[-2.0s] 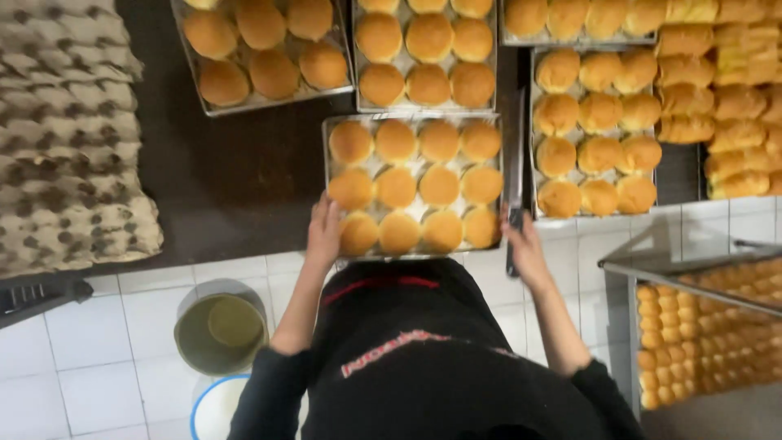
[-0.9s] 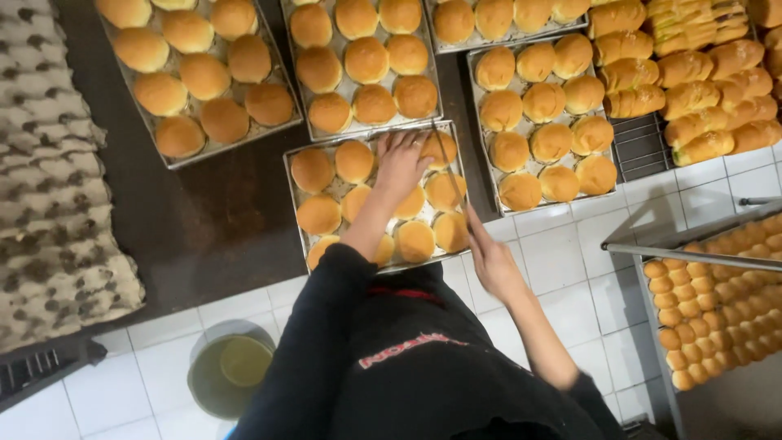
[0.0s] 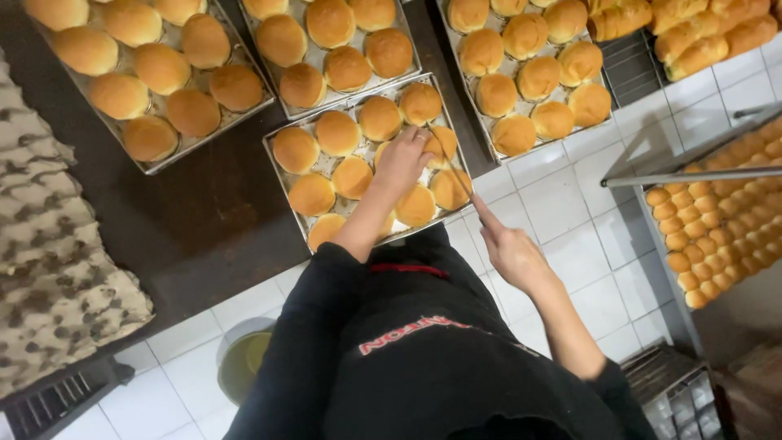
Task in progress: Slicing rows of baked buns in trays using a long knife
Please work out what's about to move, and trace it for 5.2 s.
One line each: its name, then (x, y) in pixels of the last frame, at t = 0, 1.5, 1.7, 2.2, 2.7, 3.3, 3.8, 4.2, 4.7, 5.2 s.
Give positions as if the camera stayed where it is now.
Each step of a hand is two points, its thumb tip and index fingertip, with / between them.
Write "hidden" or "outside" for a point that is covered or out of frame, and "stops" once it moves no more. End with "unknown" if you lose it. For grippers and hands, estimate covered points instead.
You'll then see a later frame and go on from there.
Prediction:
long knife with black handle: (462, 186) (490, 245) (478, 239) (426, 165) (417, 163) (405, 159) (406, 176) (403, 192) (421, 231) (432, 247)
right hand: (486, 233)/(473, 198) (521, 300)/(505, 264) (507, 293)/(497, 258) (442, 215)/(439, 181) (472, 302)/(470, 268) (429, 222)/(421, 187) (423, 220)/(410, 186) (426, 238)/(412, 204) (456, 290)/(443, 254) (464, 310)/(454, 268)

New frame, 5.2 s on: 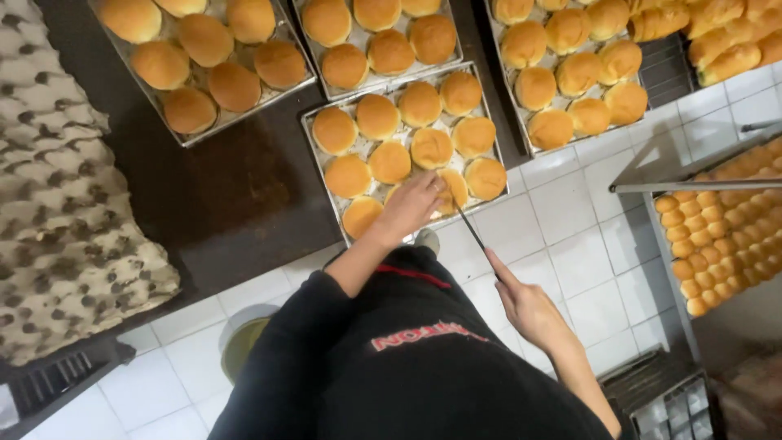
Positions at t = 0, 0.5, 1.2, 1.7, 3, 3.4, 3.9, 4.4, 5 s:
long knife with black handle: (472, 232) (487, 270) (412, 171) (458, 234) (384, 149) (376, 149) (394, 199) (401, 211) (422, 256)
left hand: (442, 201)/(439, 191) (437, 200)/(438, 186) (399, 230)/(390, 185) (386, 185)/(380, 152) (369, 136)/(354, 93) (369, 137)/(361, 104) (369, 141)/(362, 112) (382, 173)/(377, 154) (397, 222)/(395, 207)
right hand: (503, 296)/(493, 254) (527, 332)/(510, 293) (425, 222)/(417, 186) (474, 301)/(476, 265) (406, 218)/(401, 182) (396, 208)/(387, 171) (413, 247)/(402, 211) (425, 269)/(414, 232) (448, 319)/(438, 280)

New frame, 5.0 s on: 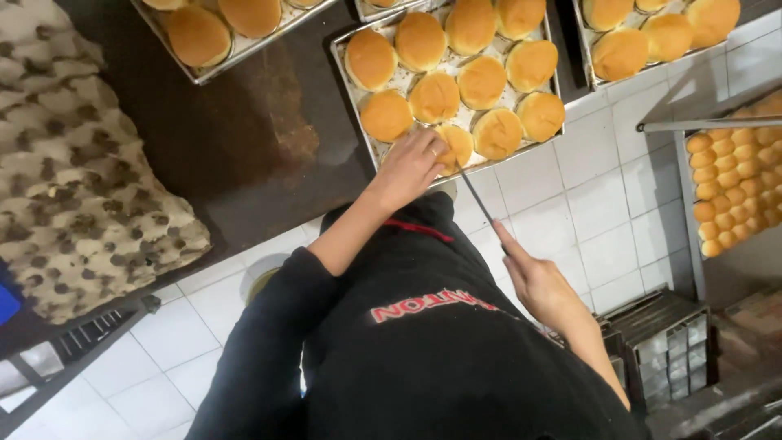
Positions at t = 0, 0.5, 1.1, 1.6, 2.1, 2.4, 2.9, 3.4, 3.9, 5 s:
long knife with black handle: (481, 205) (503, 233) (418, 125) (473, 200) (393, 104) (377, 82) (393, 150) (406, 174) (445, 229) outside
metal tray of twelve round buns: (397, 5) (397, 5) (397, 5) (397, 5) (397, 5) (397, 5) (397, 5) (397, 5) (397, 5) outside
left hand: (443, 168)/(442, 151) (438, 169)/(437, 150) (413, 196)/(403, 132) (404, 173)/(387, 113) (375, 90)/(350, 32) (373, 80)/(361, 35) (367, 85)/(352, 44) (379, 135)/(374, 117) (399, 180)/(394, 163) (399, 201)/(403, 203)
right hand: (512, 271)/(498, 230) (543, 291)/(525, 248) (435, 187)/(426, 143) (499, 272)/(494, 227) (428, 190)/(419, 148) (404, 149)/(389, 110) (426, 215)/(409, 172) (439, 234)/(424, 191) (481, 287)/(463, 245) outside

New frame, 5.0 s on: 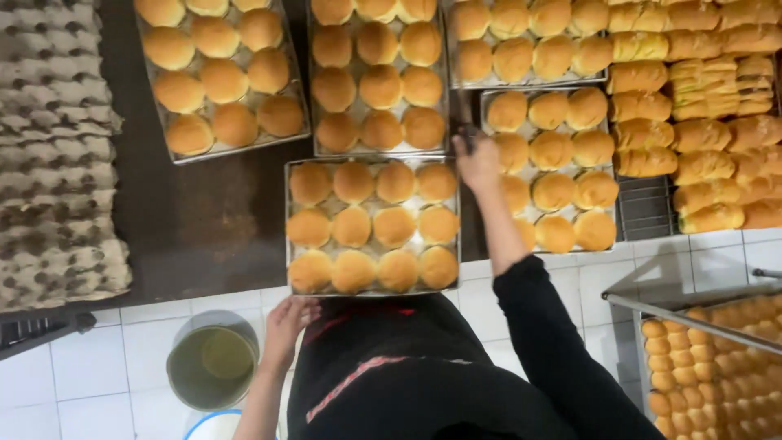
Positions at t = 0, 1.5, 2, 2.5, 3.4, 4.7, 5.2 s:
long knife with black handle: (466, 110) hidden hidden (665, 326) (497, 258) (461, 203) (460, 195)
metal tray of twelve round buns: (373, 226) (421, 77) (372, 55) (357, 48) (356, 67) stops
metal tray of twelve round buns: (379, 66) hidden hidden (521, 266) (410, 209) (399, 213) (399, 213)
left hand: (308, 300)/(314, 303) (394, 137)/(393, 134) (362, 116)/(360, 108) (355, 111)/(352, 106) (336, 173)/(334, 172) (447, 159)/(448, 138) (442, 152)/(443, 142)

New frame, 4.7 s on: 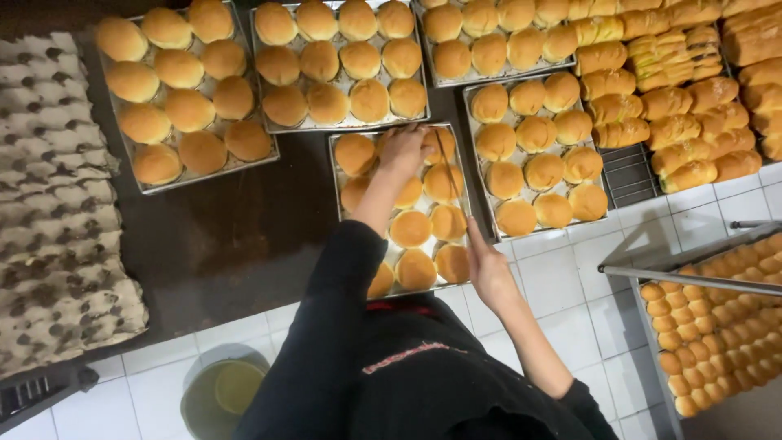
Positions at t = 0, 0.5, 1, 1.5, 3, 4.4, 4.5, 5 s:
long knife with black handle: (453, 187) (452, 179) (465, 214) (461, 228) (477, 306) (491, 316) (483, 318) (479, 308)
left hand: (430, 152)/(428, 133) (425, 146)/(424, 137) (429, 177)/(429, 173) (432, 179)/(430, 175) (447, 268)/(447, 256) (435, 257)/(432, 257) (438, 258)/(435, 255) (438, 259)/(440, 255)
right hand: (470, 253)/(466, 219) (468, 222)/(458, 191) (490, 271)/(479, 240) (484, 274)/(472, 245) (499, 363)/(489, 328) (530, 378)/(516, 338) (520, 379)/(507, 338) (505, 376)/(501, 336)

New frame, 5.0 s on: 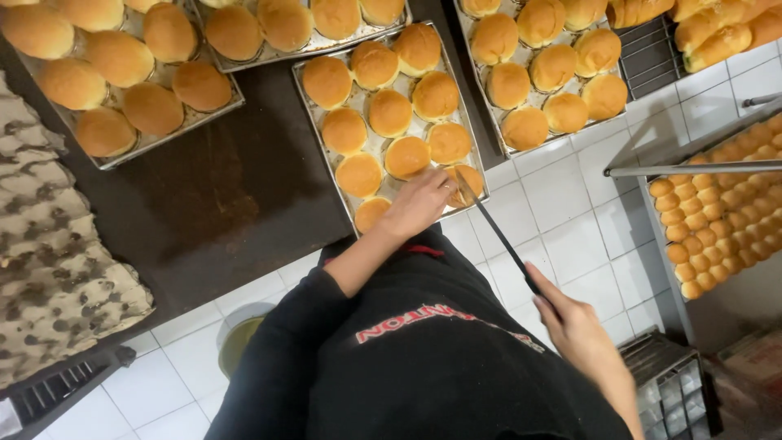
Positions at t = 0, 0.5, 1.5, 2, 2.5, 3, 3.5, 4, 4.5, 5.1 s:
long knife with black handle: (501, 238) (537, 230) (389, 102) (384, 122) (388, 154) (391, 179) (430, 225) (451, 267) (460, 295) (482, 314)
left hand: (448, 192)/(450, 188) (444, 188)/(440, 181) (371, 82)/(360, 54) (368, 81)/(363, 55) (386, 125)/(382, 107) (384, 118)/(380, 109) (404, 172)/(403, 161) (425, 222)/(421, 203) (422, 217)/(415, 215) (405, 217)/(405, 210)
right hand: (537, 303)/(528, 264) (566, 297)/(557, 250) (426, 169)/(415, 127) (418, 172)/(395, 126) (416, 214)/(404, 178) (418, 236)/(405, 200) (464, 291)/(452, 254) (479, 313)/(462, 278) (493, 347)/(475, 311) (529, 376)/(506, 325)

